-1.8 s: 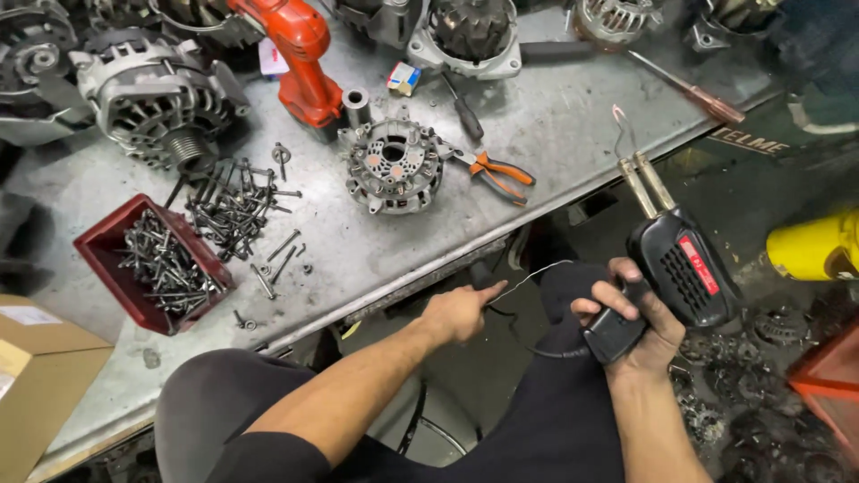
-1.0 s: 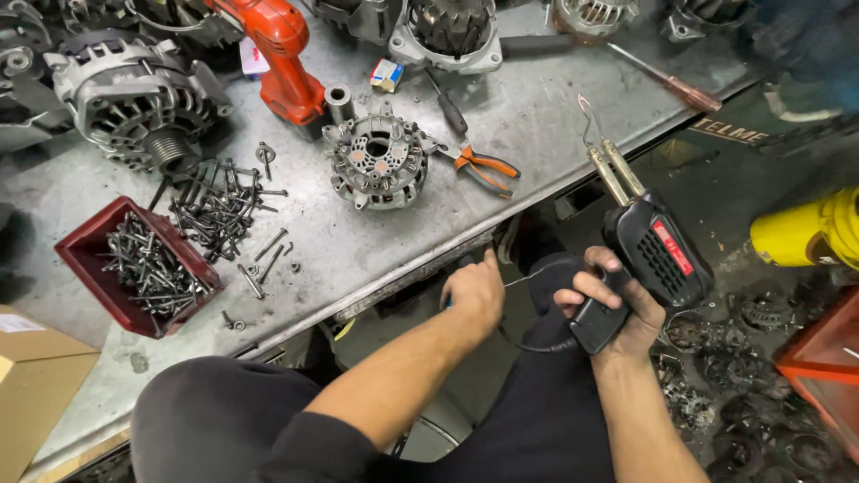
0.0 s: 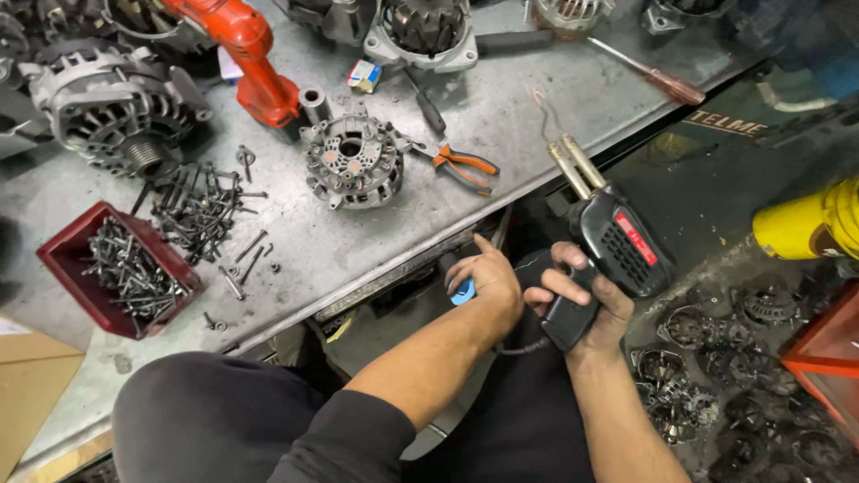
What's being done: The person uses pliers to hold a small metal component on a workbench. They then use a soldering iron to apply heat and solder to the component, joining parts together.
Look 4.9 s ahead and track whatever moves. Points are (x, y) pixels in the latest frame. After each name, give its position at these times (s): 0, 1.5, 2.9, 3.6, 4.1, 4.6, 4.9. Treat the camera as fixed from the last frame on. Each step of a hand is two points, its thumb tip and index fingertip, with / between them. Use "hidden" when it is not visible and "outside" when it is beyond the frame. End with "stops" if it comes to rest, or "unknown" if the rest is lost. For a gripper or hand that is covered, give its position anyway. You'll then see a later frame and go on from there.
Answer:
black soldering gun: (617, 241) (651, 254) (644, 251) (639, 255) (632, 249) (557, 241) (511, 250)
blue spool of solder wire: (462, 291) hidden (464, 349) hidden hidden (475, 367) (459, 375)
black power plug with cord: (450, 262) (489, 288) (437, 280) (428, 290) (450, 292) (492, 287) (470, 296)
left hand: (490, 263)/(474, 236) (479, 339)/(475, 334) (468, 317)/(466, 316) (461, 319)/(460, 317) (485, 332)/(471, 341) (508, 334)/(476, 348) (492, 336)/(460, 364)
right hand: (606, 282)/(592, 252) (646, 291)/(622, 251) (626, 280)/(610, 243) (623, 286)/(603, 247) (596, 278)/(581, 233) (507, 277)/(520, 247) (469, 297)/(479, 252)

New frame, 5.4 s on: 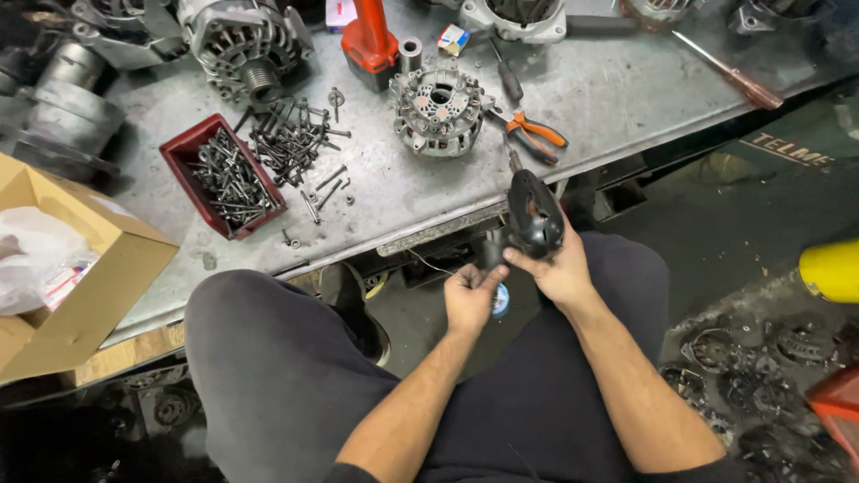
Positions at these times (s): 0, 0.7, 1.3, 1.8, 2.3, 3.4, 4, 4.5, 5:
black soldering gun: (534, 213) (593, 217) (625, 225) (647, 226) (624, 216) (623, 216) (623, 212) (594, 212) (631, 209)
blue spool of solder wire: (498, 301) (494, 294) (492, 286) (451, 254) hidden (379, 188) (400, 227) (412, 247) (425, 270)
round alternator housing with rectifier: (438, 111) (438, 111) (438, 111) (438, 111) (425, 118) (429, 154) stops
black power plug with cord: (491, 250) (485, 251) (481, 239) (474, 239) stops
left hand: (506, 270)/(476, 293) (491, 267)/(478, 292) (490, 252)/(479, 276) (465, 186)/(473, 197) (416, 164)/(363, 128) (378, 135)/(394, 92) (432, 176)/(430, 176) (469, 214)/(480, 212) (461, 233)/(483, 213)
right hand: (501, 256)/(525, 213) (538, 244)/(566, 209) (582, 238)/(588, 225) (609, 243)/(611, 218) (611, 245)/(597, 204) (606, 257)/(594, 206) (581, 251)/(584, 202) (543, 243)/(556, 215) (589, 236)/(597, 199)

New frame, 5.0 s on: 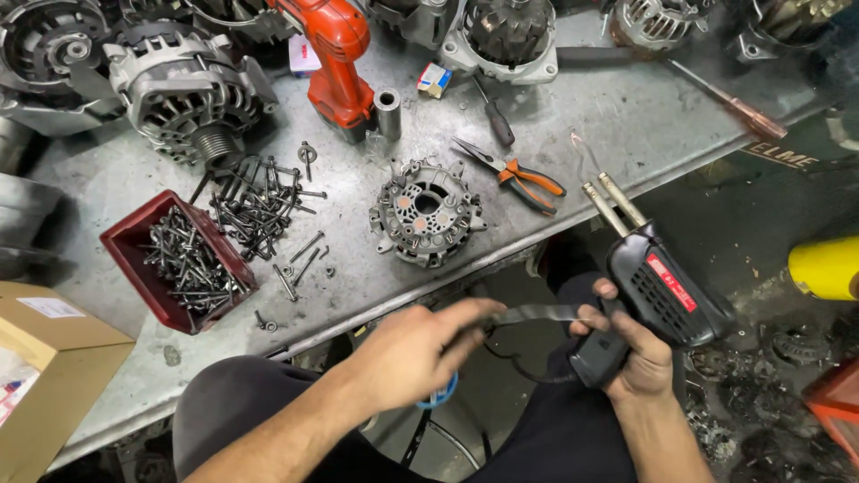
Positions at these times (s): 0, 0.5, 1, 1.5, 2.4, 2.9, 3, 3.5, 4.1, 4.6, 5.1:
black soldering gun: (663, 287) (664, 329) (640, 330) (637, 329) (640, 328) (640, 325) (640, 325) (639, 327) (651, 322) (647, 321) (655, 326)
blue spool of solder wire: (435, 388) (358, 292) (362, 301) (363, 302) (363, 303) (365, 302) (364, 302) (366, 305) (375, 307) stops
left hand: (473, 338)/(496, 309) (354, 228)/(376, 194) (361, 231)/(381, 206) (361, 231)/(381, 203) (362, 232)/(383, 203) (363, 232)/(385, 205) (363, 232)/(385, 205) (363, 234)/(385, 207) (373, 236)/(395, 207) (382, 239)/(396, 210) (378, 230)/(396, 205)
right hand: (617, 321)/(619, 270) (636, 381)/(617, 292) (605, 387)/(589, 299) (603, 386)/(586, 303) (607, 385)/(589, 296) (607, 383)/(587, 294) (608, 382)/(588, 294) (610, 384)/(588, 300) (652, 330)/(603, 350) (623, 355)/(598, 331) (622, 386)/(597, 303)

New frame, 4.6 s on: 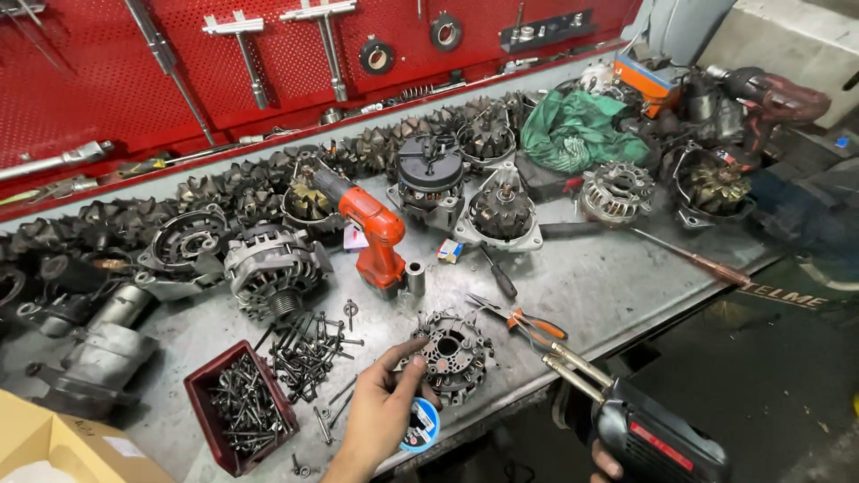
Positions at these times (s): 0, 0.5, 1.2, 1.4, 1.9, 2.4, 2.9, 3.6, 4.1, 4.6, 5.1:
black soldering gun: (655, 437) (651, 433) (650, 435) (646, 434) (627, 433) (608, 444) stops
blue spool of solder wire: (417, 425) (416, 419) (415, 422) (416, 422) (398, 421) (390, 437) stops
left hand: (420, 365)/(429, 342) (418, 357)/(430, 338) (417, 359)/(429, 340) (417, 361)/(430, 343) (400, 366)/(407, 347) (395, 384)/(404, 365) stops
right hand: (642, 474)/(615, 451) outside/(601, 416) outside/(602, 416) outside/(597, 414) outside/(589, 413) outside/(575, 425) outside/(567, 423) stops

